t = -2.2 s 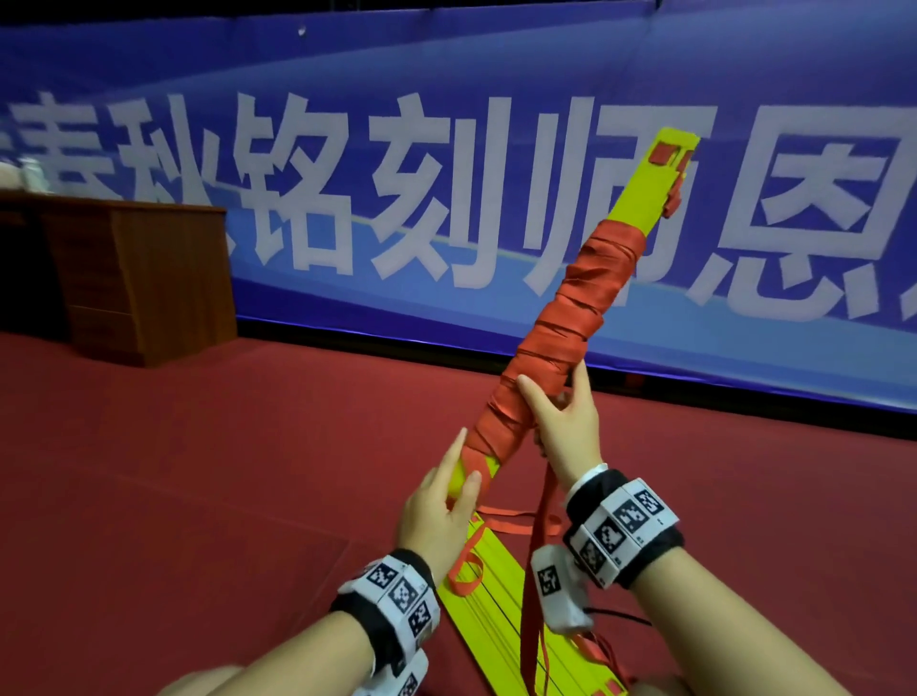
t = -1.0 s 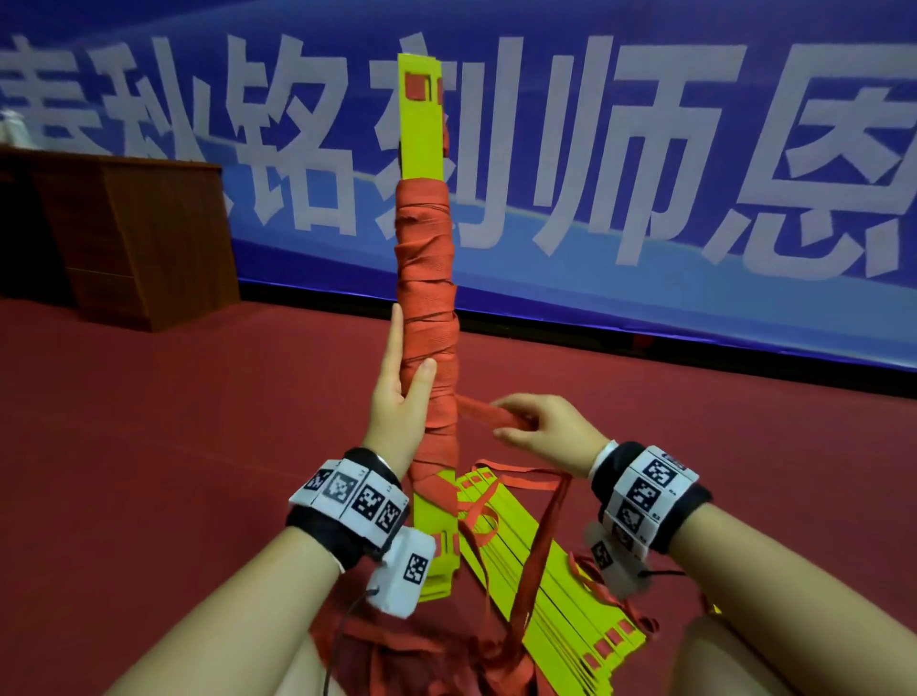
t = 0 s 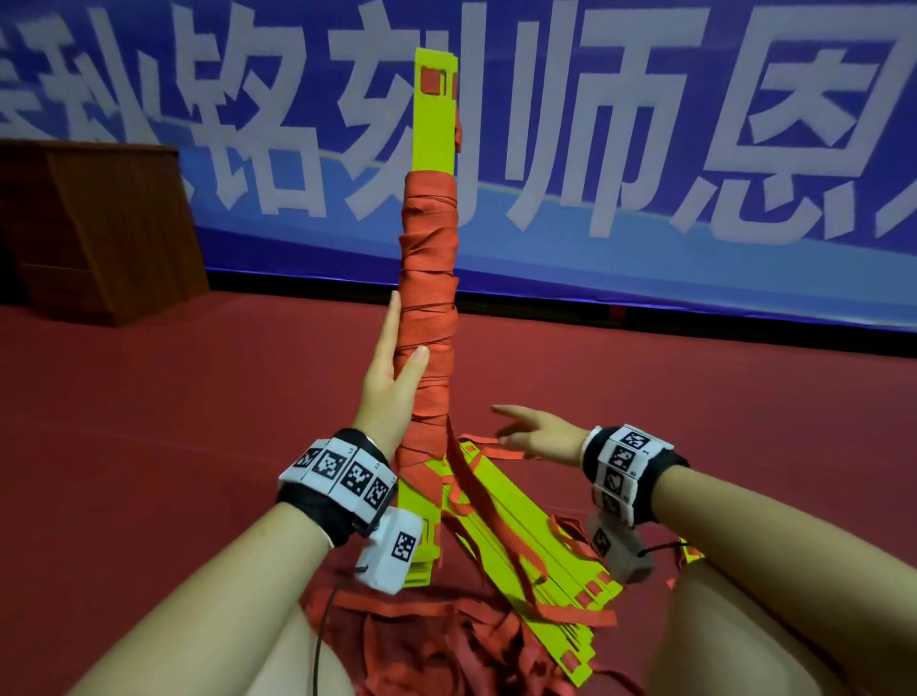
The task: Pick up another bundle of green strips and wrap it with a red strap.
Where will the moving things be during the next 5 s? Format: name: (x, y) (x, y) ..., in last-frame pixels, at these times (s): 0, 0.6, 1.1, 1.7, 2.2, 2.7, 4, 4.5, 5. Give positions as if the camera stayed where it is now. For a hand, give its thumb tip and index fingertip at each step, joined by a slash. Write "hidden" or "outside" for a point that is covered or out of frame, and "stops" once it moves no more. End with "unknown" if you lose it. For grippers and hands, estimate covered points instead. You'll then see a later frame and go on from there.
green strip bundle wrapped in red strap: (427, 323) (446, 323) (442, 338) (510, 291) (499, 311) (546, 304) (547, 308) (555, 319) (522, 301)
left hand: (425, 348)/(401, 288) (445, 353)/(422, 294) (438, 343)/(410, 299) (470, 369)/(449, 319) (496, 381)/(463, 344) (514, 408)/(477, 347) (507, 431)/(485, 373) (507, 430)/(487, 364) (508, 427)/(471, 351)
right hand: (501, 441)/(491, 405) (459, 412)/(448, 393) (481, 349)/(487, 310) (484, 345)/(493, 323) (506, 336)/(497, 325) (528, 330)/(542, 298) (537, 319)/(566, 280) (531, 316)/(570, 289) (517, 322)/(540, 276)

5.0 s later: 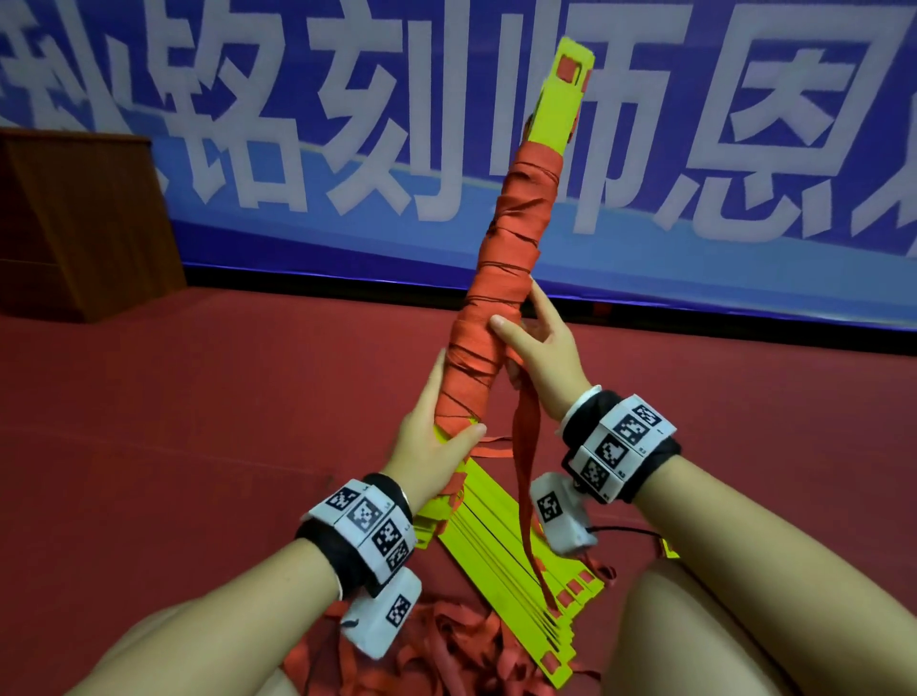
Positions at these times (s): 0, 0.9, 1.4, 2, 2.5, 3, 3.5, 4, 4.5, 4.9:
green strip bundle wrapped in red strap: (497, 297) (503, 306) (514, 310) (519, 295) (545, 284) (522, 297) (549, 315) (534, 321) (535, 331) (538, 316)
left hand: (482, 428)/(444, 349) (489, 416)/(466, 357) (482, 420)/(459, 355) (493, 420)/(479, 386) (495, 425)/(471, 349) (476, 411)/(453, 347) (501, 426)/(481, 363) (498, 434)/(489, 359) (486, 426)/(465, 362) (500, 441)/(477, 363)
right hand: (492, 319)/(516, 271) (493, 315)/(530, 275) (499, 317)/(561, 277) (536, 299)/(570, 262) (523, 291)/(577, 256) (530, 301)/(529, 290) (538, 306)/(590, 281) (541, 308)/(546, 294) (527, 312)/(574, 292) (550, 301)/(549, 289)

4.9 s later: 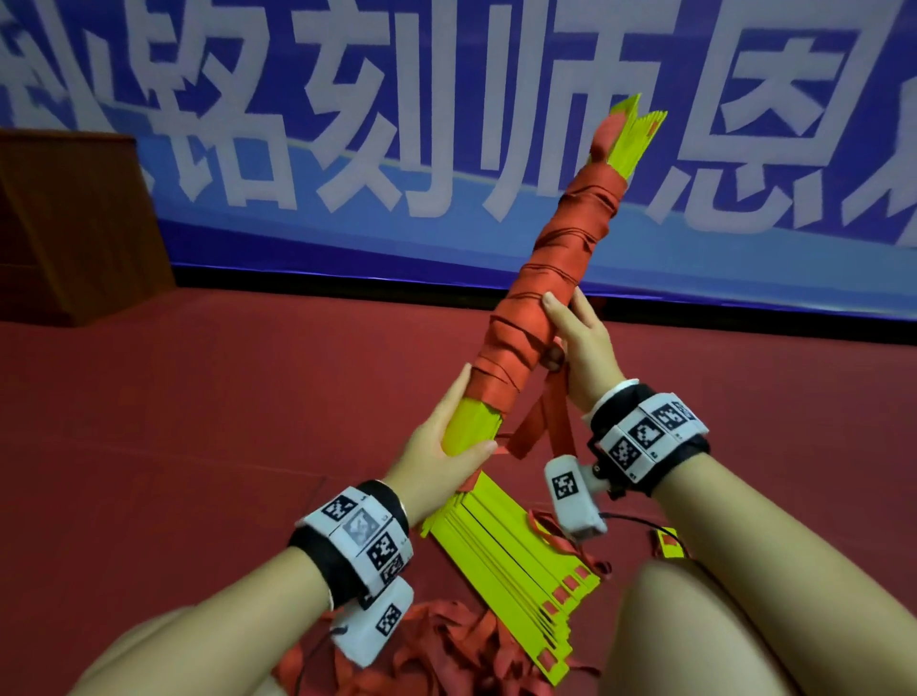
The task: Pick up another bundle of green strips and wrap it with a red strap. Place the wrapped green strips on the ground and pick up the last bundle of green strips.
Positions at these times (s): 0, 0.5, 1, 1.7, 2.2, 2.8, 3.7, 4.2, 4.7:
green strip bundle wrapped in red strap: (527, 313) (530, 309) (518, 304) (555, 320) (565, 305) (595, 341) (760, 628) outside (764, 666)
bundle of green strips: (499, 563) (499, 563) (499, 563) (499, 563) (499, 563) (499, 563) (499, 563) (499, 563) (496, 528)
left hand: (491, 440)/(466, 362) (461, 404)/(447, 352) (485, 436)/(466, 368) (492, 426)/(489, 364) (499, 424)/(485, 360) (534, 395)/(541, 363) (653, 562)/(658, 548) (613, 614)/(614, 601) (548, 572)/(529, 549)
right hand: (539, 297)/(539, 284) (530, 296)/(587, 270) (528, 300)/(558, 264) (532, 310)/(549, 312) (555, 306)/(555, 307) (578, 303)/(614, 329) (735, 594)/(763, 582) outside/(781, 663) (675, 618)/(684, 598)

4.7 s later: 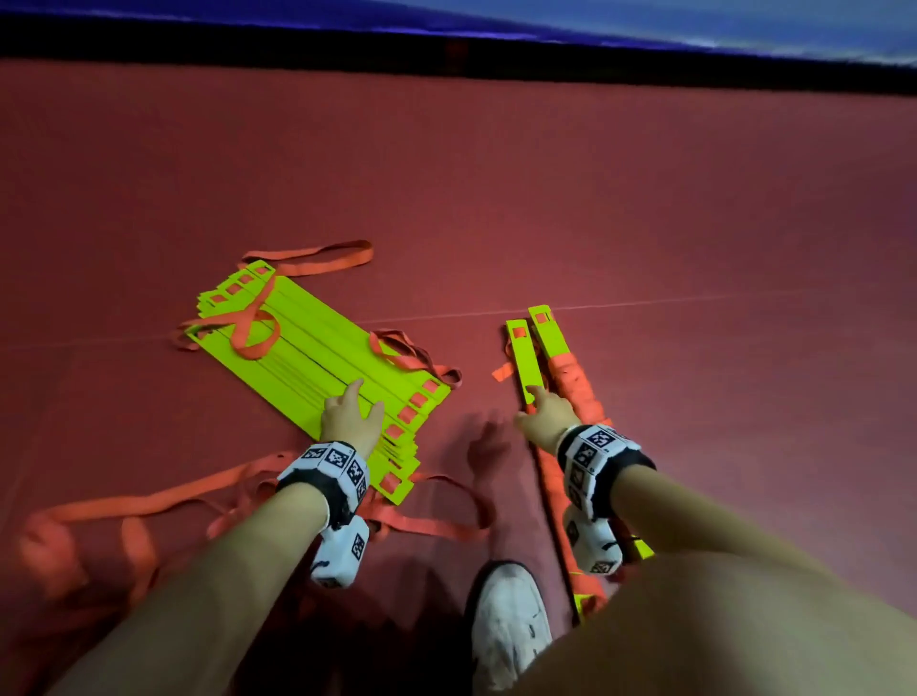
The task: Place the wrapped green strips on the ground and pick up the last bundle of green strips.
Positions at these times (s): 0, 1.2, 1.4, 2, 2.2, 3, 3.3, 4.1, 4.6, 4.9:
bundle of green strips: (318, 366) (312, 402) (311, 428) (319, 441) (317, 440) (319, 456) (321, 457) (340, 453) (343, 452) (339, 459)
long red strap: (186, 502) (186, 502) (186, 502) (186, 502) (186, 502) (186, 502) (186, 502) (113, 579) (198, 577) (179, 595)
left hand: (379, 403)/(359, 381) (265, 461)/(246, 434) (237, 502)/(226, 470) (297, 507)/(299, 472) (301, 507)/(290, 472) (330, 519)/(307, 496) (337, 504)/(309, 489) (314, 402)/(294, 370) (230, 371)/(222, 357) (73, 412)/(14, 407)
right hand: (516, 415)/(528, 392) (389, 444)/(395, 428) (389, 500)/(389, 488) (381, 519)/(387, 503) (378, 515)/(384, 507) (374, 519)/(379, 530) (370, 504)/(369, 518) (391, 511)/(417, 492) (401, 508)/(415, 488) (416, 507)/(418, 510)

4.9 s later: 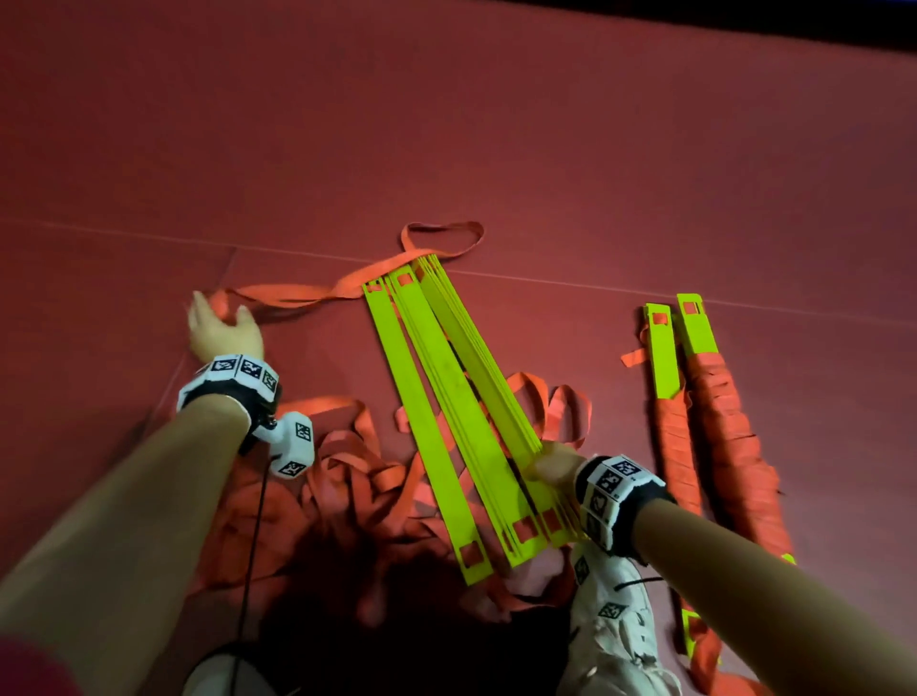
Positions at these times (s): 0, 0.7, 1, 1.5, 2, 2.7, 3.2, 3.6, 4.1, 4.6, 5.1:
long red strap: (301, 495) (262, 488) stops
left hand: (240, 310)/(195, 295) (419, 412)/(398, 387) (438, 418)/(420, 399) (446, 441)/(420, 391) (440, 436)/(425, 394) (451, 412)/(414, 396) (451, 423)/(450, 406) (452, 400)/(440, 376) (457, 409)/(423, 382) (456, 391)/(435, 370) (428, 394)/(436, 389)
right hand: (528, 475)/(533, 480) (516, 480)/(513, 487) (491, 479)/(509, 484) (504, 485)/(511, 480) (485, 489)/(518, 424) (486, 466)/(516, 438) (500, 459)/(519, 453) (474, 459)/(507, 439) (480, 452)/(493, 437) (474, 468)/(495, 432) (486, 455)/(484, 433)

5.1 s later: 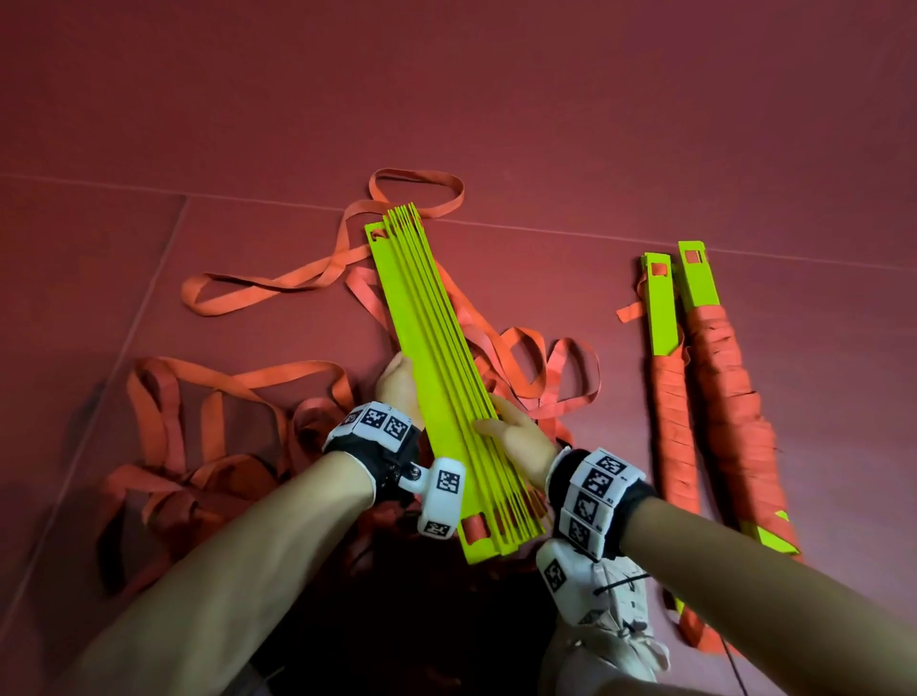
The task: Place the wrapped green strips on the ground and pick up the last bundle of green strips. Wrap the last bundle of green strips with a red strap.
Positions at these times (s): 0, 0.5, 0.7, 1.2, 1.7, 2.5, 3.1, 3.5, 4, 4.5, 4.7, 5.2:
bundle of green strips: (447, 379) (450, 379) (449, 381) (382, 145) hidden outside outside (248, 89) outside outside outside outside
long red strap: (232, 466) (232, 466) (232, 466) (232, 466) (232, 466) (232, 466) (232, 466) (419, 379) (433, 342) (424, 364) (435, 352) (415, 344)
left hand: (410, 357)/(418, 351) (438, 349)/(421, 335) (433, 351)/(426, 328) (348, 93)/(346, 54) unknown
right hand: (473, 422)/(471, 398) (447, 438)/(455, 404) (446, 445)/(464, 386) (404, 306)/(429, 188) unknown

